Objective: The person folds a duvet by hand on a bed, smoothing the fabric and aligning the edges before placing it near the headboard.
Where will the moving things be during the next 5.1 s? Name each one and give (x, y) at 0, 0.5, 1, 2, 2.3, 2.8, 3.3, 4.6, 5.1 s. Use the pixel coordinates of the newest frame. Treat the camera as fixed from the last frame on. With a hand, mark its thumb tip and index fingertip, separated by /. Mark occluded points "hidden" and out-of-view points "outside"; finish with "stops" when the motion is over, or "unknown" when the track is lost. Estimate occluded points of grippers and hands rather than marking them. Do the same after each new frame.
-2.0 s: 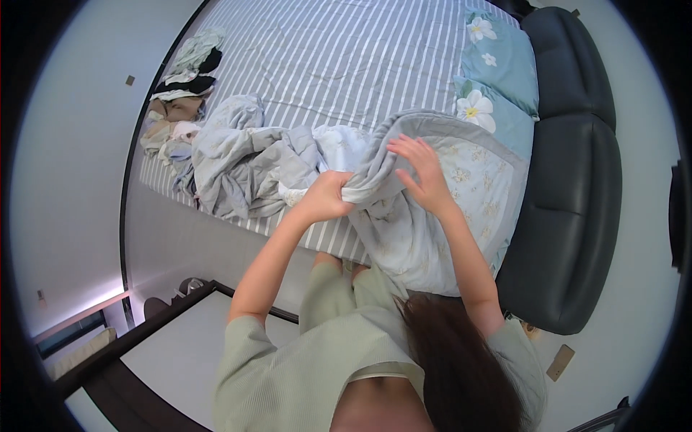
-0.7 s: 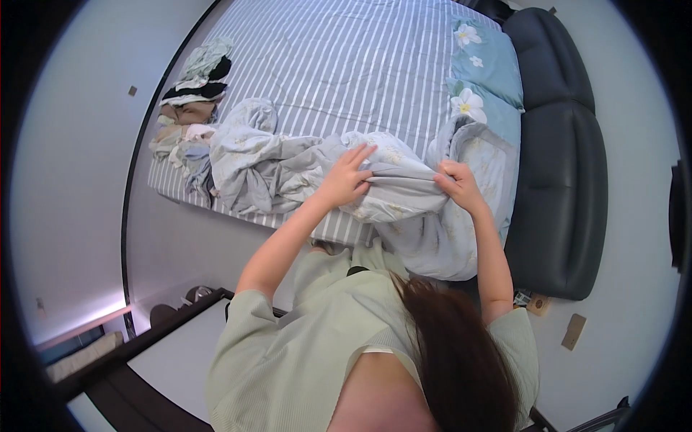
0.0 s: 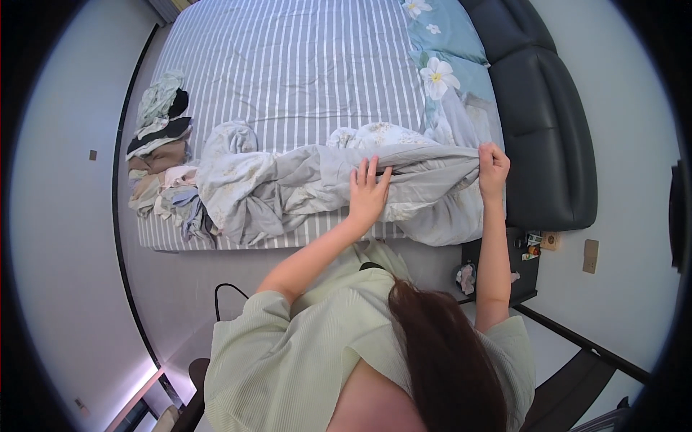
floral duvet with grey border: (355, 178) (381, 177) (404, 177) (405, 180) (372, 178) (322, 168) (312, 176) (359, 171) (349, 190)
left hand: (388, 188)/(390, 169) (383, 169)/(358, 148) (380, 166)/(373, 145) (405, 158)/(402, 154) (376, 169)/(363, 147) (301, 194)/(312, 180) (308, 205)/(318, 195) (285, 209)/(282, 203) (225, 232)/(225, 221)
right hand: (478, 146)/(480, 158) (478, 137)/(482, 149) (480, 131)/(484, 139) (414, 147)/(408, 130) (388, 151)/(388, 136) (414, 128)/(423, 120) (429, 125)/(439, 118) (462, 123)/(472, 116) (462, 103)/(469, 101)

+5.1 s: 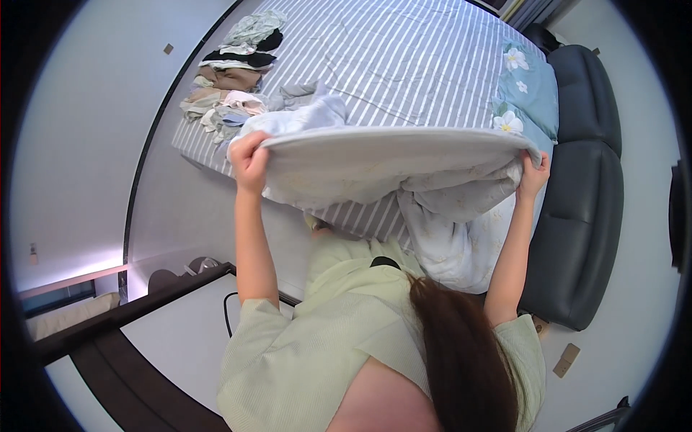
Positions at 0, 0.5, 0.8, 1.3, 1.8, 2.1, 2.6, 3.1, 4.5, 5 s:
floral duvet with grey border: (395, 171) (336, 155) (326, 154) (343, 159) (356, 165) (351, 159) (294, 138) (284, 134) (330, 153) (336, 159)
left hand: (268, 147)/(273, 140) (316, 146)/(324, 139) (312, 154)/(320, 146) (321, 172)/(325, 158) (307, 139)/(304, 129) (307, 148)/(303, 140) (278, 115)/(273, 92) (276, 80)/(282, 61) (286, 149)/(289, 136) (282, 138)/(282, 133)
right hand: (522, 151)/(529, 152) (383, 144)/(379, 112) (341, 149)/(337, 141) (379, 153)/(375, 155) (426, 155)/(419, 159) (430, 140)/(431, 149) (367, 132)/(368, 141) (360, 162)/(361, 172) (400, 154)/(404, 163) (438, 170)/(435, 176)

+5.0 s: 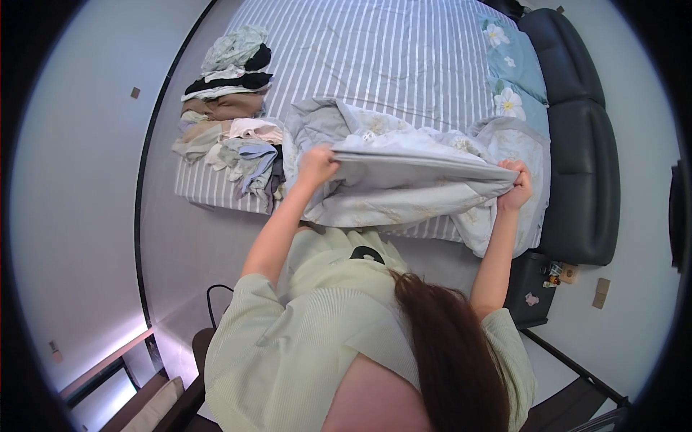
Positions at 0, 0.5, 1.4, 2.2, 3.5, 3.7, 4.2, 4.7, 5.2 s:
floral duvet with grey border: (416, 176) (385, 177) (303, 155) (319, 175) (195, 155) (201, 148) (172, 146) (195, 149) (193, 146)
left hand: (336, 162)/(334, 156) (302, 148)/(302, 142) (254, 171)/(249, 164) (241, 175)/(243, 169) (154, 157)/(159, 156) (156, 152)/(160, 153) (144, 124)/(154, 122) (132, 123)/(142, 119) (125, 118)/(134, 114)
right hand: (514, 173)/(512, 178) (416, 146)/(419, 112) (299, 138)/(304, 128) (297, 151)/(302, 141) (162, 141)/(165, 133) (167, 118)/(172, 110) (163, 162)/(160, 161) (210, 174)/(209, 160) (221, 161)/(226, 141)

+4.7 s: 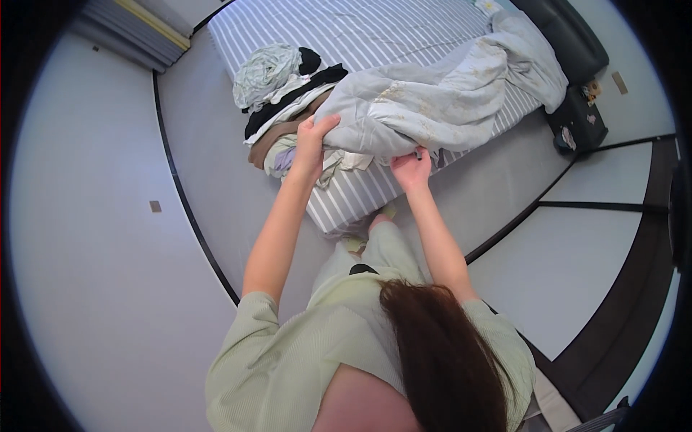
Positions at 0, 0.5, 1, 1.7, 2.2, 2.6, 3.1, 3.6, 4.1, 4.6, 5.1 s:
floral duvet with grey border: (449, 103) (444, 101) (431, 98) (328, 81) (316, 97) (302, 75) (248, 90) (214, 127) (241, 130) (242, 130) (251, 150)
left hand: (337, 118)/(341, 112) (328, 113)/(332, 107) (303, 101)/(312, 95) (187, 80)/(201, 68) (190, 97)/(198, 87) (198, 60)/(206, 52) (179, 72)/(186, 65) (163, 107)/(169, 100) (172, 121)/(178, 116) (196, 184)/(205, 165) (207, 183)/(214, 177)
right hand: (420, 145)/(408, 135) (424, 126)/(410, 110) (418, 126)/(407, 106) (409, 154)/(412, 142) (416, 150)/(418, 146) (427, 183)/(435, 183) (289, 217)/(308, 221) (246, 261)/(259, 267) (238, 248)/(247, 252) (213, 191)/(214, 199) (207, 190)/(215, 182)

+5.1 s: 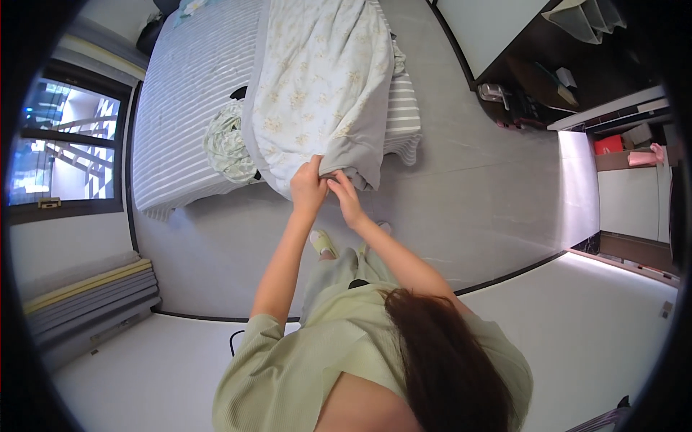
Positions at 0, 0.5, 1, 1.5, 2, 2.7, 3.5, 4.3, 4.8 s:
floral duvet with grey border: (321, 86) (325, 83) (386, 85) (383, 95) (377, 103) (358, 97) (345, 53) (362, 17) (390, 5)
left hand: (322, 174)/(321, 157) (287, 180)/(288, 163) (352, 210)/(361, 196) (364, 212)/(371, 204) (340, 197)/(336, 190) (287, 177)/(280, 171) (292, 103)/(284, 97) (349, 39)/(342, 27) (347, 42)/(342, 35)
right hand: (330, 180)/(325, 170) (413, 152)/(400, 148) (538, 162)/(535, 158) (540, 184)/(540, 181) (542, 203)/(544, 200) (528, 186)/(527, 184) (328, 183)/(329, 157) (431, 84)/(430, 76) (495, 50)/(480, 43)

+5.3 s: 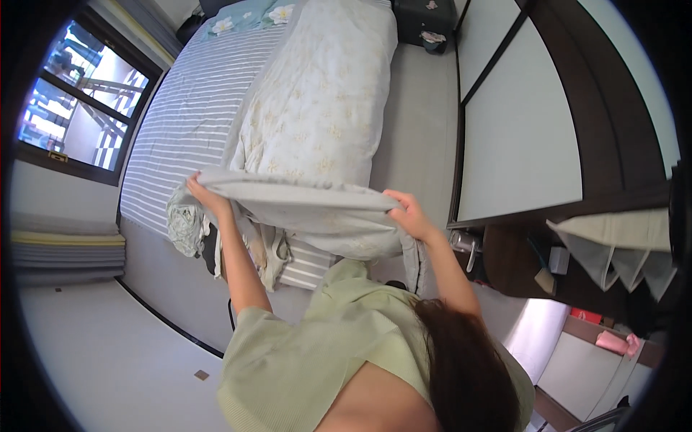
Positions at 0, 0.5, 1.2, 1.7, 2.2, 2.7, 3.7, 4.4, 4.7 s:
floral duvet with grey border: (314, 135) (334, 82) (346, 31) (340, 3) outside outside (322, 2) (317, 5) outside
left hand: (206, 179)/(200, 174) (241, 55)/(233, 53) (291, 3)/(285, 2) outside outside outside (313, 11)/(304, 6) (306, 17)/(303, 22) (292, 4)/(290, 9)
right hand: (388, 213)/(377, 200) (412, 110)/(402, 104) (413, 35)/(406, 35) outside outside (397, 14)/(395, 16) outside outside outside

